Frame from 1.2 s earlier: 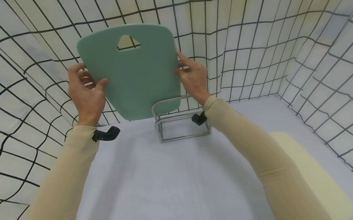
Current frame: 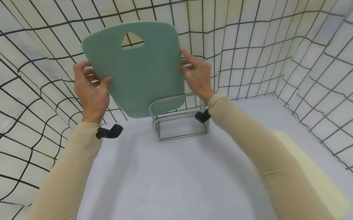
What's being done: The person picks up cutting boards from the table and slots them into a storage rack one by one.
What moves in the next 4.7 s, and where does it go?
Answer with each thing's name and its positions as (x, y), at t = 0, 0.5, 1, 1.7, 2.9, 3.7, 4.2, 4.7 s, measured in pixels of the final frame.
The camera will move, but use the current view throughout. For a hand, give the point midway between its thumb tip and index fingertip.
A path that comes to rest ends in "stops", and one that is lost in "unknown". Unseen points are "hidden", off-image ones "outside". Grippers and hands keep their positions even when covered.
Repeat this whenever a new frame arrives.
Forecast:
green cutting board: (140, 70) (142, 69) (146, 68) (150, 68) (156, 69) (159, 71) (160, 72) (162, 74)
left hand: (97, 68) (97, 67) (101, 67) (106, 67) (113, 68) (116, 69) (118, 71) (119, 72)
right hand: (173, 58) (176, 56) (179, 56) (183, 56) (188, 57) (191, 59) (192, 60) (193, 62)

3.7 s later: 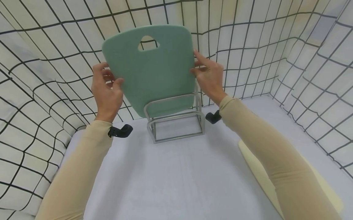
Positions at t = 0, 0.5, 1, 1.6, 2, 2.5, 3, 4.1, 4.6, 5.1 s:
green cutting board: (154, 72) (155, 73) (156, 75) (158, 77) (159, 77) (160, 77) (161, 78) (163, 80) stops
left hand: (110, 70) (112, 72) (113, 73) (117, 75) (118, 75) (119, 75) (120, 77) (124, 79) stops
right hand: (185, 59) (186, 61) (188, 63) (189, 64) (190, 65) (191, 65) (191, 66) (194, 67) stops

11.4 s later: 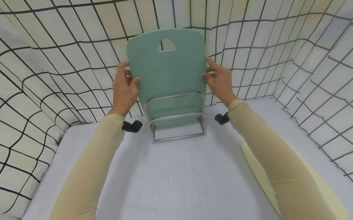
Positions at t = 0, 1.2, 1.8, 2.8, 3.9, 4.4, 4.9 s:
right hand: (198, 65) (198, 66) (198, 66) (198, 67) (198, 68) (198, 71) (200, 74)

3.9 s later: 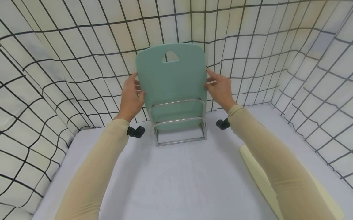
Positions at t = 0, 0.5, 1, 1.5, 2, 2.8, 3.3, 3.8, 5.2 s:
left hand: (135, 81) (134, 83) (135, 84) (135, 86) (135, 91) (143, 99) (153, 107) (176, 125) (223, 158)
right hand: (198, 76) (198, 79) (200, 81) (203, 86) (205, 91) (209, 104) (219, 111) (233, 120) (251, 128)

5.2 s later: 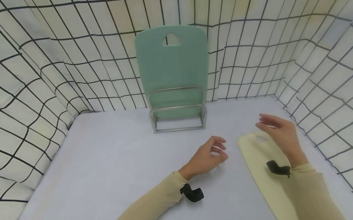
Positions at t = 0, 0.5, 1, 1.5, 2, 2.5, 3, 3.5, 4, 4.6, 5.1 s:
cream cutting board: (283, 175) (283, 175) (283, 175) (283, 175) (283, 175) (283, 175) (283, 175) (280, 173) (279, 172) (279, 172) (275, 170)
left hand: (220, 149) (228, 159) (230, 159) (232, 159) (235, 158) (235, 160) (235, 161) (236, 162) (238, 163) (239, 162) (232, 157)
right hand: (252, 120) (257, 121) (262, 123) (266, 128) (270, 133) (274, 136) (278, 142) (278, 143) (277, 142) (277, 141) (272, 139)

